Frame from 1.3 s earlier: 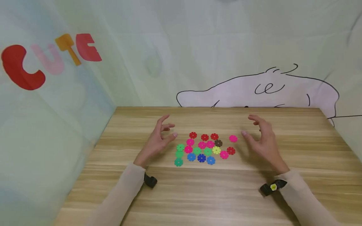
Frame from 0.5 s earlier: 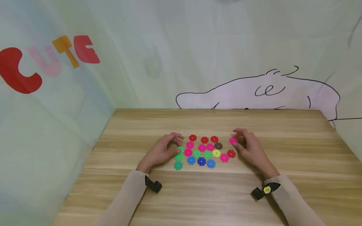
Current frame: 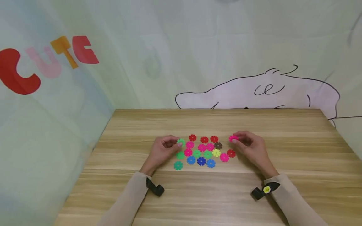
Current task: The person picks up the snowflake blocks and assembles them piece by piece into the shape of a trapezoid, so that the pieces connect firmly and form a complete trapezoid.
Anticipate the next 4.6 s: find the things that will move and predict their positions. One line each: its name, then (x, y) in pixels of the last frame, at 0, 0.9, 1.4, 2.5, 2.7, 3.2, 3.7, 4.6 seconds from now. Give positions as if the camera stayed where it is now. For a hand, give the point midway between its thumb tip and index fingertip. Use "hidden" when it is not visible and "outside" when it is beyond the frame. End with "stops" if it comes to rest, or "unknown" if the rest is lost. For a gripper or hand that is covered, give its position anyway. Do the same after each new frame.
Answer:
light green snowflake block: (181, 143) (201, 156) (204, 159) (183, 146) (186, 148) (188, 148) (190, 149) (196, 152)
pink snowflake block: (233, 138) (219, 147) (212, 156) (189, 145) (191, 145) (193, 146) (198, 149) (203, 153)
red snowflake block: (231, 153) (231, 153) (231, 153) (231, 153) (231, 153) (226, 148) (210, 150) (207, 151)
left hand: (176, 144) (195, 158) (196, 160) (178, 147) (180, 149) (182, 148) (184, 151) (190, 155)
right hand: (225, 138) (212, 149) (205, 157) (228, 148) (222, 152) (218, 147) (203, 148) (200, 150)

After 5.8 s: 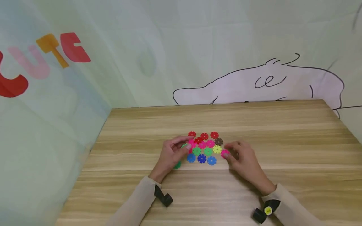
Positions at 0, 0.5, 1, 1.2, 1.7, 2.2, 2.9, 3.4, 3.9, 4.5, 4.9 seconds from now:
light green snowflake block: (184, 146) (187, 146) (192, 151) (192, 151) (194, 155) (193, 155) (191, 160) hidden hidden hidden hidden
pink snowflake block: (191, 144) (194, 144) (200, 150) (201, 151) (202, 154) (202, 156) (197, 156) (191, 153) (191, 151) (191, 153) (196, 160)
red snowflake block: (198, 141) (201, 142) (207, 149) (208, 150) (209, 154) (208, 156) hidden hidden hidden hidden hidden
pink snowflake block: (225, 153) (224, 150) (220, 151) (217, 152) (215, 153) (214, 155) (210, 155) (204, 148) stops
left hand: (185, 142) (188, 142) (194, 148) (195, 149) (196, 153) (195, 155) (201, 154) (197, 146) stops
right hand: (217, 151) (216, 149) (213, 147) (210, 148) (209, 149) (207, 151) (208, 151) (214, 145) (211, 146) stops

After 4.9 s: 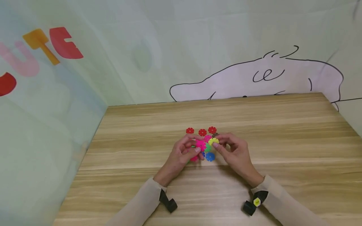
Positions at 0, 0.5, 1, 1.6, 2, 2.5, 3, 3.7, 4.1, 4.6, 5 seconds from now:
light green snowflake block: hidden (188, 166) (200, 169) (208, 169) (220, 164) (210, 164) (208, 169) (200, 165) (200, 180) (203, 185) (194, 181)
pink snowflake block: (194, 158) (193, 160) (200, 160) (205, 161) (213, 158) (205, 157) (205, 162) (197, 158) (200, 171) (204, 176) (196, 171)
red snowflake block: hidden (188, 148) (194, 151) (200, 154) (206, 151) (199, 150) (199, 153) (193, 149) (201, 163) (205, 169) (198, 165)
pink snowflake block: (201, 146) (199, 148) (200, 145) (200, 145) (201, 146) (196, 144) (197, 148) (191, 144) (202, 156) (206, 161) (201, 157)
yellow snowflake block: (213, 143) (212, 145) (210, 147) (209, 149) (209, 146) (204, 146) (205, 150) (219, 145) (210, 149) (210, 155) (206, 151)
left hand: (194, 143) (193, 145) (191, 144) (192, 144) (196, 147) (189, 143) (190, 146) (187, 142) (196, 151) (200, 155) (194, 150)
right hand: (207, 142) (206, 144) (204, 147) (203, 148) (205, 150) (202, 148) (199, 151) (211, 147) (203, 149) (206, 157) (201, 151)

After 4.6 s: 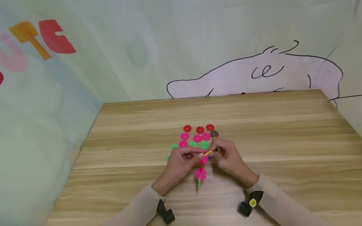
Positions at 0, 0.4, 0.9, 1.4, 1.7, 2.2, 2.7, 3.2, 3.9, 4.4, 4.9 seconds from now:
light green snowflake block: (200, 183) (191, 179) (179, 167) (184, 165) (185, 165) (183, 166) (183, 167) (183, 167) (187, 171) (172, 170) (172, 171)
pink snowflake block: (201, 175) (193, 170) (181, 159) (186, 157) (186, 157) (186, 158) (186, 159) (186, 160) (188, 163) (178, 164) (176, 164)
red snowflake block: (203, 167) (195, 163) (183, 152) (187, 150) (188, 150) (188, 151) hidden hidden hidden hidden hidden
pink snowflake block: (204, 159) (198, 155) (185, 146) (189, 144) (190, 144) (192, 146) (192, 147) (193, 148) (193, 150) (187, 155) (185, 154)
yellow snowflake block: (208, 153) (203, 149) (190, 139) (194, 137) (195, 138) (197, 141) (198, 142) (198, 143) (198, 145) (194, 150) (192, 150)
brown snowflake block: (214, 134) (214, 134) (214, 134) (215, 134) (214, 132) (210, 134) (206, 136) (204, 139) (203, 139) (200, 147) (197, 150)
left hand: (197, 154) (192, 149) (179, 138) (183, 137) (184, 137) (186, 139) (187, 140) (187, 141) stops
right hand: (204, 155) (198, 149) (212, 132) (208, 134) (207, 131) (203, 133) (200, 136) (198, 139) (197, 139) (193, 147) (206, 129)

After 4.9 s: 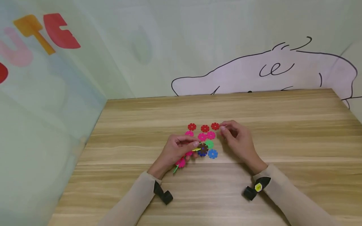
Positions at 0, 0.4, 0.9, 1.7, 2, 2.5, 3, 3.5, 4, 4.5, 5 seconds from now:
light green snowflake block: (176, 169) (176, 169) (176, 169) (176, 169) (177, 172) (176, 174) (176, 175) (171, 169) (163, 162) (165, 163) (166, 163)
pink snowflake block: (180, 163) (180, 161) (180, 161) (180, 162) (180, 165) (180, 166) (179, 167) (173, 160) (165, 154) stops
red snowflake block: hidden hidden hidden hidden hidden hidden hidden (175, 154) (167, 147) (169, 149) (169, 149)
pink snowflake block: (189, 153) (187, 151) (187, 151) (187, 152) (188, 153) (187, 155) (187, 156) (178, 148) (171, 142) (172, 144) (173, 144)
yellow snowflake block: (196, 149) (194, 146) (193, 145) (192, 146) (193, 147) (193, 148) (193, 149) (182, 141) (174, 135) (177, 136) (178, 137)
brown snowflake block: (203, 149) (199, 144) (198, 143) (199, 143) (199, 145) (199, 147) (198, 147) (189, 137) (181, 132) (182, 133) (183, 134)
red snowflake block: (215, 126) (215, 126) (217, 127) (212, 139) (209, 140) (207, 142) (204, 145) (195, 134) (186, 129) (187, 132) hidden
left hand: (192, 142) (190, 140) (189, 140) (188, 141) (189, 143) (189, 144) (189, 145) (179, 135) (171, 131) (174, 131) (176, 132)
right hand: (211, 127) (208, 123) (208, 126) (205, 138) (201, 140) (200, 141) (197, 144) (201, 136) (200, 125) stops

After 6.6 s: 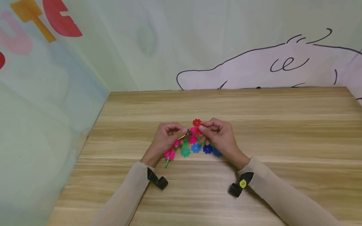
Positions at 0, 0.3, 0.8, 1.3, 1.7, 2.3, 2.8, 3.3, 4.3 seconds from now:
light green snowflake block: (167, 163) (168, 162) (168, 162) (169, 161) (168, 162) (168, 162) (169, 162) (169, 164) (176, 177)
pink snowflake block: (170, 154) (170, 154) (171, 154) (171, 153) (171, 154) (171, 154) (171, 154) (172, 156) (177, 168)
red snowflake block: (173, 148) (173, 148) (174, 147) (174, 148) (174, 147) (174, 148) (175, 148) (176, 150) (179, 160)
pink snowflake block: (176, 144) (177, 143) (178, 142) (178, 143) (178, 143) (178, 143) (179, 143) (180, 145) (181, 153)
yellow snowflake block: (182, 137) (183, 136) (183, 136) (183, 136) (183, 136) (183, 137) (184, 137) (185, 140) (186, 146)
brown snowflake block: (188, 134) (188, 133) (189, 133) (189, 133) (189, 133) (189, 134) (190, 135) (192, 137) (191, 142)
pink snowflake block: (216, 133) (216, 133) (216, 133) (217, 132) (219, 130) (214, 130) (213, 130) (212, 130) (207, 132)
left hand: (181, 131) (181, 131) (181, 130) (182, 130) (182, 130) (183, 131) (184, 130) (186, 130) (188, 134)
right hand: (193, 127) (199, 122) (214, 124) (209, 132) (211, 129) (209, 130) (206, 132) (206, 131) (203, 134)

